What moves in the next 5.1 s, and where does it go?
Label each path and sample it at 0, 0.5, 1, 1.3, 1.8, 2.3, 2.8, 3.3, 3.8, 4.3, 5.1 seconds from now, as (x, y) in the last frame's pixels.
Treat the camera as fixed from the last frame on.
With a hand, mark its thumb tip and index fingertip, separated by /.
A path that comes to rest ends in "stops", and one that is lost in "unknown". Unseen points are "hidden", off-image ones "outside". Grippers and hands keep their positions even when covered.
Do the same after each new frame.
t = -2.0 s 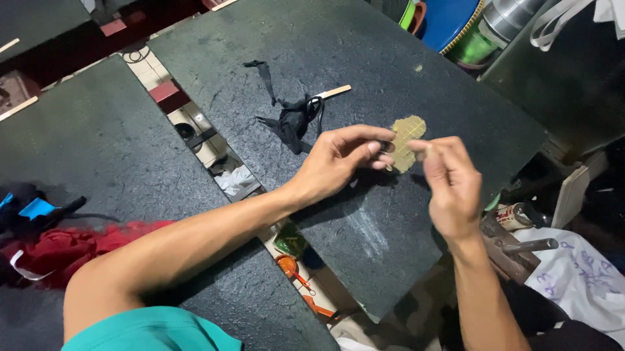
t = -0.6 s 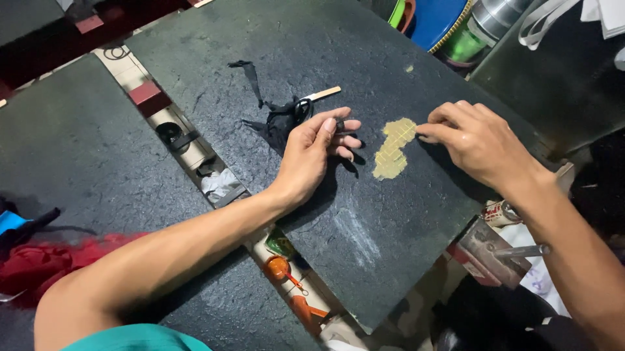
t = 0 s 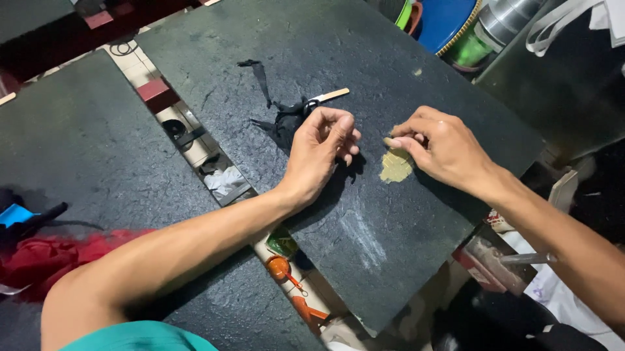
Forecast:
small dark wad of peeled coating: hidden hidden hidden hidden (370, 139) (372, 140) (373, 140) (370, 136) (359, 130) (349, 124) (347, 124)
left hand: (347, 116)/(351, 119) (353, 118)/(354, 120) (352, 118)/(355, 119) (361, 128)/(359, 118) (380, 150)/(378, 126) (379, 148)/(380, 132) (371, 139)/(381, 132) (376, 142)/(378, 127) (362, 126)/(359, 116) (340, 114)/(359, 116) (339, 118)/(355, 109)
right hand: (393, 141)/(395, 137) (388, 134)/(397, 141) (399, 123)/(398, 140) (413, 115)/(402, 132) (419, 127)/(385, 141) (410, 135)/(384, 135) (405, 138)/(384, 134) (432, 122)/(416, 125) (410, 141)/(398, 128) (399, 141)/(391, 132) (389, 142)/(383, 139)

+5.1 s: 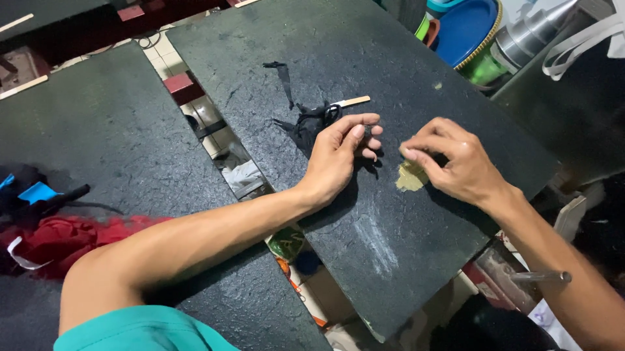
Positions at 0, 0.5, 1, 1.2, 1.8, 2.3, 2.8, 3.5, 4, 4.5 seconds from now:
small dark wad of peeled coating: (367, 131) (366, 131) (366, 130) (367, 130) (368, 130) (367, 131) (369, 130) (369, 131) (379, 136) (405, 150)
left hand: (360, 124)/(377, 117) (356, 126)/(375, 119) (359, 126)/(377, 120) (359, 126)/(378, 119) (360, 126)/(377, 120) (360, 126)/(378, 120) (362, 126)/(380, 121) (363, 126)/(380, 121) (374, 131)/(385, 120) (397, 153)/(402, 138)
right hand: (408, 151)/(402, 148) (400, 170)/(397, 172) (397, 161)/(402, 172) (395, 162)/(406, 171) (390, 174)/(390, 173) (389, 167)/(404, 168) (399, 156)/(403, 167) (392, 167)/(399, 171) (417, 133)/(417, 139) (435, 143)/(424, 152)

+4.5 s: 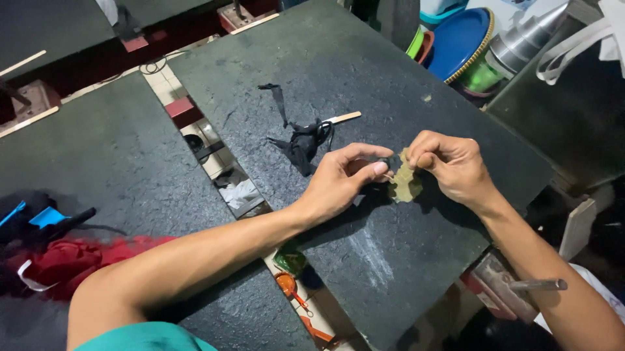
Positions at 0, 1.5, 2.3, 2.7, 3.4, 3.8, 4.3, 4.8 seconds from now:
small dark wad of peeled coating: (392, 163) (395, 183) (389, 170) (377, 163) (375, 160) (374, 158) stops
left hand: (384, 167)/(389, 151) (397, 185)/(404, 170) (386, 167)/(399, 158) (373, 154)/(391, 156) (365, 141)/(370, 169) (376, 161)/(385, 151) (371, 157)/(383, 147) (373, 158)/(380, 143)
right hand: (418, 156)/(410, 164) (395, 181)/(396, 148) (435, 142)/(429, 133) outside (448, 179)/(426, 164) (452, 173)/(433, 157) (441, 161)/(433, 160) (437, 163)/(430, 160)

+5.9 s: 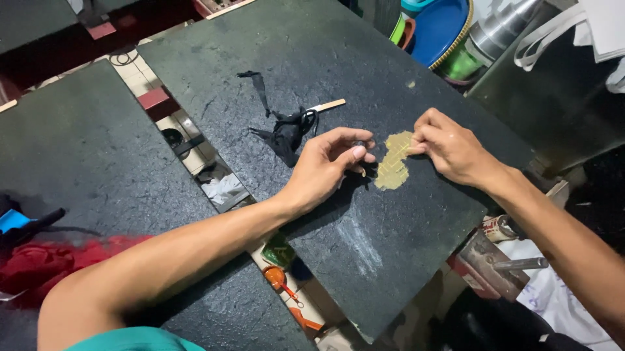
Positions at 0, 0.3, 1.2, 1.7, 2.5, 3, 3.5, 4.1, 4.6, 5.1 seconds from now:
small dark wad of peeled coating: (359, 145) (361, 146) (362, 148) (361, 148) (360, 148) (362, 148) (361, 148) (360, 149) (362, 146) (375, 154)
left hand: (363, 148)/(370, 134) (365, 148)/(372, 134) (364, 149)/(374, 140) (364, 150)/(374, 139) (363, 149)/(373, 140) (365, 150)/(375, 141) (365, 150)/(375, 141) (364, 150)/(374, 141) (366, 149)/(376, 138) (373, 155)/(383, 153)
right hand: (417, 142)/(419, 150) (415, 149)/(413, 151) (425, 139)/(426, 153) (418, 154)/(413, 146) (424, 142)/(423, 158) (421, 157)/(415, 149) (426, 143)/(422, 153) (441, 145)/(423, 155) (447, 129)/(444, 136) (464, 192)/(467, 120)

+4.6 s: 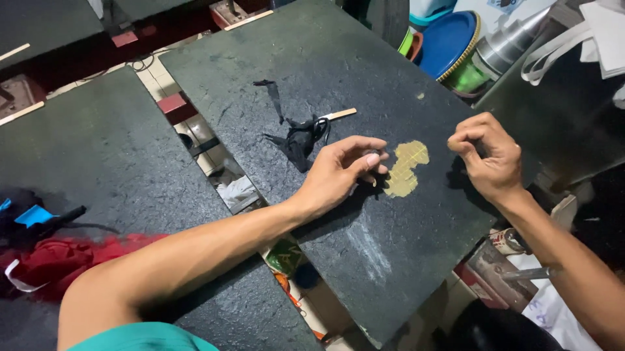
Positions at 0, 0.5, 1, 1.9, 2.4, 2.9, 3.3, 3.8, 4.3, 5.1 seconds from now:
small dark wad of peeled coating: (373, 153) (387, 160) (387, 164) (387, 166) (384, 168) (387, 170) (384, 165) (388, 168) (390, 174) (375, 150)
left hand: (377, 156)/(387, 146) (385, 162)/(394, 160) (385, 166)/(395, 158) (384, 163)/(388, 160) (384, 167)/(384, 163) (385, 173)/(383, 169) (388, 174)/(389, 166) (390, 177)/(390, 169) (392, 184)/(398, 163) (370, 148)/(388, 144)
right hand: (456, 138)/(453, 145) (473, 200)/(476, 130) (473, 169)/(444, 149) (463, 162)/(392, 159) (453, 171)/(385, 162) (451, 170)/(387, 170) (445, 168)/(391, 166) (436, 162)/(399, 166) (443, 161)/(418, 148) (450, 178)/(446, 161)

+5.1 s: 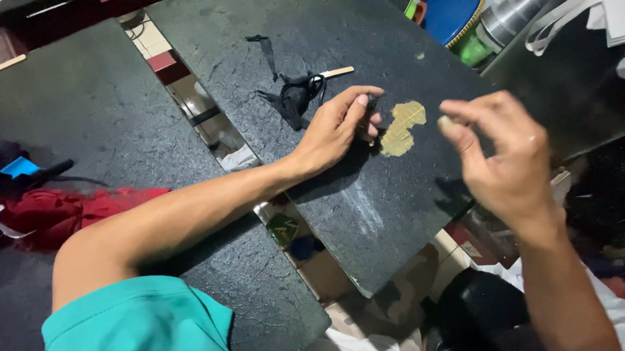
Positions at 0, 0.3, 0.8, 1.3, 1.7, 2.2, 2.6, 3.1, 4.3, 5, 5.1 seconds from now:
small dark wad of peeled coating: (371, 101) (358, 99) (361, 97) hidden hidden hidden hidden hidden hidden hidden hidden
left hand: (365, 98)/(384, 95) (353, 79)/(359, 118) (357, 96)/(371, 79) (351, 83)/(365, 108) (357, 94)/(367, 85) (349, 92)/(364, 83) stops
right hand: (447, 125)/(443, 108) (415, 162)/(403, 143) (405, 168)/(382, 156) (409, 154)/(389, 146) (402, 144)/(389, 134) (392, 134)/(381, 136) (387, 126)/(388, 136) (394, 128)/(390, 134) (393, 135)/(388, 136) (375, 139)/(377, 132) (374, 139)/(377, 134)

